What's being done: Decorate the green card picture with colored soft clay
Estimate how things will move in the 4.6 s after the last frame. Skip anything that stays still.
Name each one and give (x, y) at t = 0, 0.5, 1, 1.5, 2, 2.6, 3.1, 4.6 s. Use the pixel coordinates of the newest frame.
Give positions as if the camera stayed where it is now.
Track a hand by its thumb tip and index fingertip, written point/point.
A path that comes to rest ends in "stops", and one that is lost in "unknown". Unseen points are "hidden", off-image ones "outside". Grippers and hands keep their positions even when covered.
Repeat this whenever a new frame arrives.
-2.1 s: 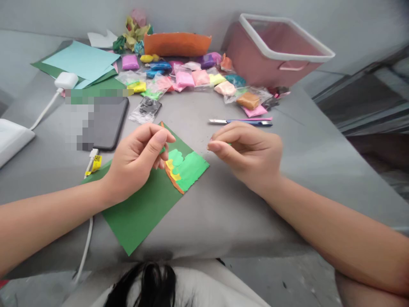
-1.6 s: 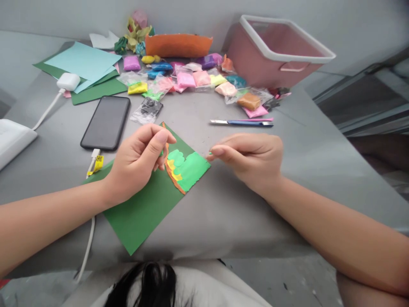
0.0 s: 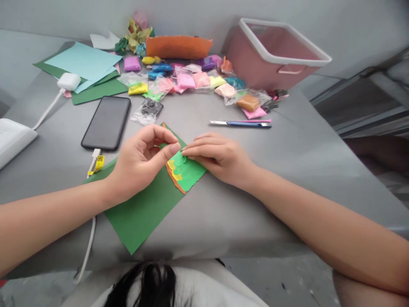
left hand: (183, 147)/(175, 145) (183, 147)/(174, 146) (180, 147)/(174, 146) (181, 147)/(182, 154) (174, 144)/(180, 152) (175, 145)/(179, 155) (177, 148)/(181, 157) (180, 148)/(182, 157)
right hand: (192, 156)/(181, 157) (204, 158)/(189, 158) (205, 173)/(186, 175) (206, 162)/(196, 159) (205, 157)/(196, 152) (214, 148)/(210, 136) (208, 154)/(197, 150) (216, 159)/(205, 150)

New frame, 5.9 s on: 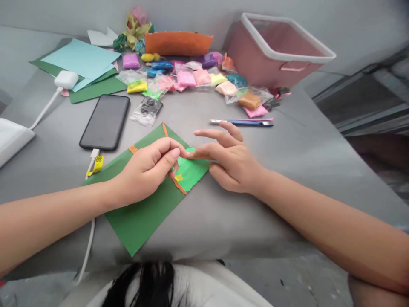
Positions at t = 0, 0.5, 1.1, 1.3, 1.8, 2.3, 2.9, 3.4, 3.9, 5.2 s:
left hand: (181, 151)/(184, 160) (179, 152)/(184, 161) (178, 151)/(182, 161) (176, 152)/(180, 161) (173, 156)/(174, 165) (173, 154)/(174, 165) (173, 154)/(174, 163) (174, 154)/(176, 163) (177, 170)/(180, 178) (178, 193)/(181, 196)
right hand: (212, 162)/(191, 160) (212, 159)/(193, 155) (213, 156)/(196, 152) (214, 155)/(196, 151) (214, 157)/(190, 150) (204, 175)/(180, 159) (215, 156)/(201, 140) (202, 167)/(182, 154) (207, 166)/(185, 160) (208, 159)/(189, 149)

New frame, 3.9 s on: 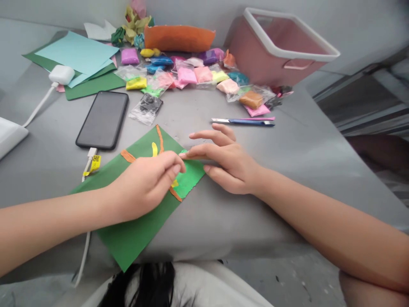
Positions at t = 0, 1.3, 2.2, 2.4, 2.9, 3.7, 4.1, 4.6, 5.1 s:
green card with clay picture: (142, 194) (140, 192) (141, 192) (138, 200) (135, 204) (135, 204) (133, 208) (146, 188) (151, 186)
left hand: (177, 170)/(180, 178) (179, 193)/(181, 197) (178, 176)/(179, 185) (176, 179)/(176, 190) (174, 180)/(174, 191) (173, 181)/(173, 192) (171, 182)/(171, 194) (190, 167)/(187, 176) (201, 167)/(186, 151)
right hand: (208, 166)/(186, 160) (209, 159)/(190, 148) (206, 158)/(187, 148) (205, 157)/(185, 149) (206, 156)/(186, 140) (215, 164)/(195, 163) (215, 166)/(193, 164) (249, 114)/(233, 108) (247, 150)/(217, 145)

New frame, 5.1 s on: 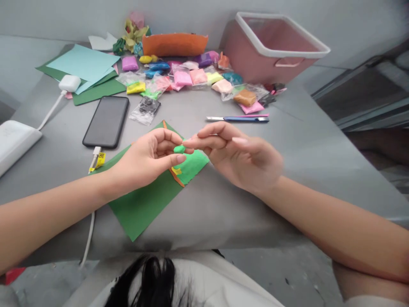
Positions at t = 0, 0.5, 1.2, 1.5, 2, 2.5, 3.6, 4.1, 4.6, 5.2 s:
green clay lump: (180, 149) (180, 152) (194, 179) (232, 129) (218, 131) (211, 134) (206, 145) (206, 148) (207, 151) (188, 159)
left hand: (193, 160)/(180, 147) (191, 157)/(185, 142) (199, 184)/(197, 157) (186, 161)/(190, 163) (178, 150)/(158, 167) (181, 163)/(149, 167) (164, 143)/(169, 149) (170, 149)/(167, 158) stops
right hand: (229, 142)/(204, 140) (206, 170)/(189, 158) (190, 191)/(188, 189) (240, 128)/(227, 132) (207, 136)/(210, 131) (212, 130)/(206, 135) (196, 152)/(196, 148) (199, 158)/(206, 166) (200, 155)/(200, 158) (193, 158)/(187, 163)

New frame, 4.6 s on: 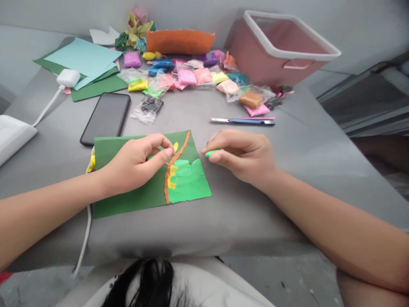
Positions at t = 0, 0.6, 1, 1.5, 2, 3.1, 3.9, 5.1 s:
green card with clay picture: (150, 172) (150, 172) (150, 172) (150, 172) (150, 172) (151, 171) (149, 171) (138, 176)
green clay lump: (212, 153) (191, 161) (191, 159) (190, 161) (191, 160) (191, 157) (192, 155) (183, 154)
left hand: (173, 151)/(169, 159) (173, 153)/(169, 161) (171, 153)/(169, 160) (171, 154)/(169, 162) (172, 154)/(170, 161) (184, 194)/(184, 183) (185, 192)/(184, 183) (169, 182)/(168, 160)
right hand: (205, 158)/(204, 161) (196, 160)/(190, 165) (199, 161)/(189, 161) (207, 168)/(197, 173) (207, 169)/(191, 167) (211, 159)/(195, 160) (215, 152)/(200, 150) (207, 167)/(185, 147)

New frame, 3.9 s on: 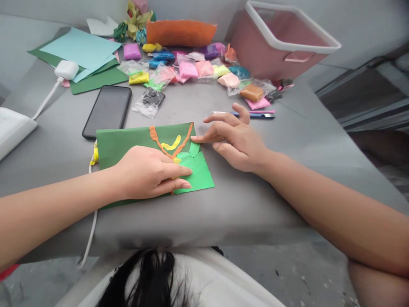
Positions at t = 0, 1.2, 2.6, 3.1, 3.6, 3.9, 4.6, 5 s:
green card with clay picture: (152, 164) (141, 168) stops
green clay lump: (194, 148) (186, 146) (187, 144) stops
left hand: (188, 183)/(187, 175) (173, 174)/(170, 153) (175, 176)/(176, 160) (174, 177)/(177, 164) (173, 176)/(177, 164) (175, 183)/(181, 171) (178, 193)/(182, 175) (181, 192)/(184, 167)
right hand: (218, 145)/(203, 143) (210, 158)/(188, 139) (212, 168)/(188, 161) (212, 169)/(187, 159) (224, 154)/(199, 149) (215, 171)/(188, 161) (212, 153)/(184, 151) (210, 147)/(187, 146)

